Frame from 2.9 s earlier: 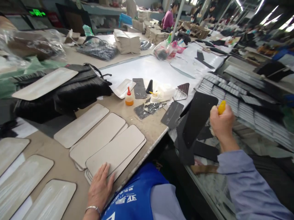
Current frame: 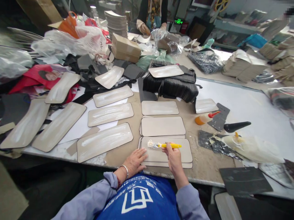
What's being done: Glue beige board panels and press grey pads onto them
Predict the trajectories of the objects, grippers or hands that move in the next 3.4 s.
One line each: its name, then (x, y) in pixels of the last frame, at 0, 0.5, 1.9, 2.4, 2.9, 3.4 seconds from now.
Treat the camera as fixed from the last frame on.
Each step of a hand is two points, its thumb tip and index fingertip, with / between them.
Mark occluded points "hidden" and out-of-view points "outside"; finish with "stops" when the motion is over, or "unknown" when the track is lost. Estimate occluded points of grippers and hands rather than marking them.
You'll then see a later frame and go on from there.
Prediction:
yellow-handled glue brush: (165, 145) (191, 148) (155, 155) (205, 161) (207, 161) (196, 160)
left hand: (144, 167)/(148, 156) (144, 165)/(148, 157) (136, 149)/(139, 146) (140, 155)/(143, 152) stops
right hand: (167, 142)/(167, 143) (192, 144)/(192, 145) (157, 153)/(158, 153) (205, 157)/(204, 159) (208, 157)/(207, 158) (198, 157)/(196, 158)

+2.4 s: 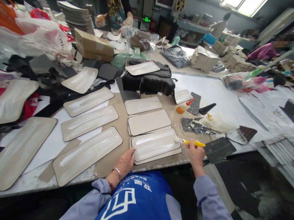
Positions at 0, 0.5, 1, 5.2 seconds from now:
yellow-handled glue brush: (190, 142) (192, 142) (183, 144) (167, 134)
left hand: (133, 155)/(135, 151) (132, 154)/(133, 151) (134, 153)/(134, 151) (70, 183)/(71, 175)
right hand: (189, 139)/(189, 141) (192, 138)/(191, 140) (184, 141)/(183, 142) (167, 130)/(166, 131)

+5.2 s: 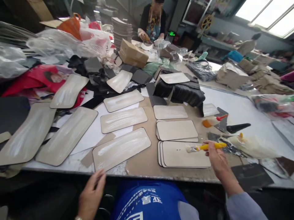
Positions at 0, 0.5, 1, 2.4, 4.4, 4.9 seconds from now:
yellow-handled glue brush: (207, 147) (204, 151) (216, 151) (206, 172) (267, 141) (249, 139)
left hand: (114, 174)/(114, 166) (164, 166)/(167, 158) stops
right hand: (210, 143)/(203, 143) (204, 147)/(203, 148) (216, 151)/(211, 149) (205, 172)/(202, 170) (269, 140)/(263, 141) (249, 139)/(246, 141)

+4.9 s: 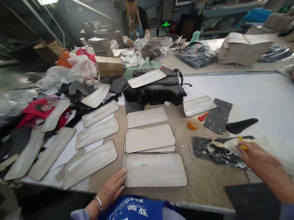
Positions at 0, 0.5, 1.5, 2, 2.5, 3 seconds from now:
yellow-handled glue brush: (242, 145) (204, 153) (149, 139) (178, 140) (139, 145) (158, 135)
left hand: (123, 185)/(127, 177) (125, 158)/(128, 152) (125, 152)/(129, 148) stops
right hand: (241, 146)/(239, 149) (207, 148)/(202, 149) (146, 135)/(150, 137) (176, 134)/(181, 138) (137, 140)/(143, 143) (156, 130)/(159, 132)

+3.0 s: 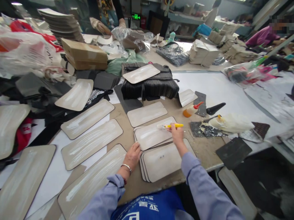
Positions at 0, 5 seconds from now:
yellow-handled glue brush: (171, 126) (225, 124)
left hand: (141, 151)/(142, 148) outside
right hand: (170, 122)/(170, 124) outside/(233, 207)

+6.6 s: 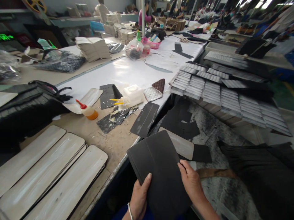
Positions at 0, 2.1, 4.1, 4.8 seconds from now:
beige board panel: (180, 144) (90, 219) (154, 177) hidden
dark grey pad: (167, 173) (118, 198) (155, 178) hidden
dark grey pad: (149, 174) (134, 131) stops
left hand: (151, 174)/(154, 172) (92, 201)/(103, 177) (132, 178)/(132, 181) (138, 149)/(139, 154)

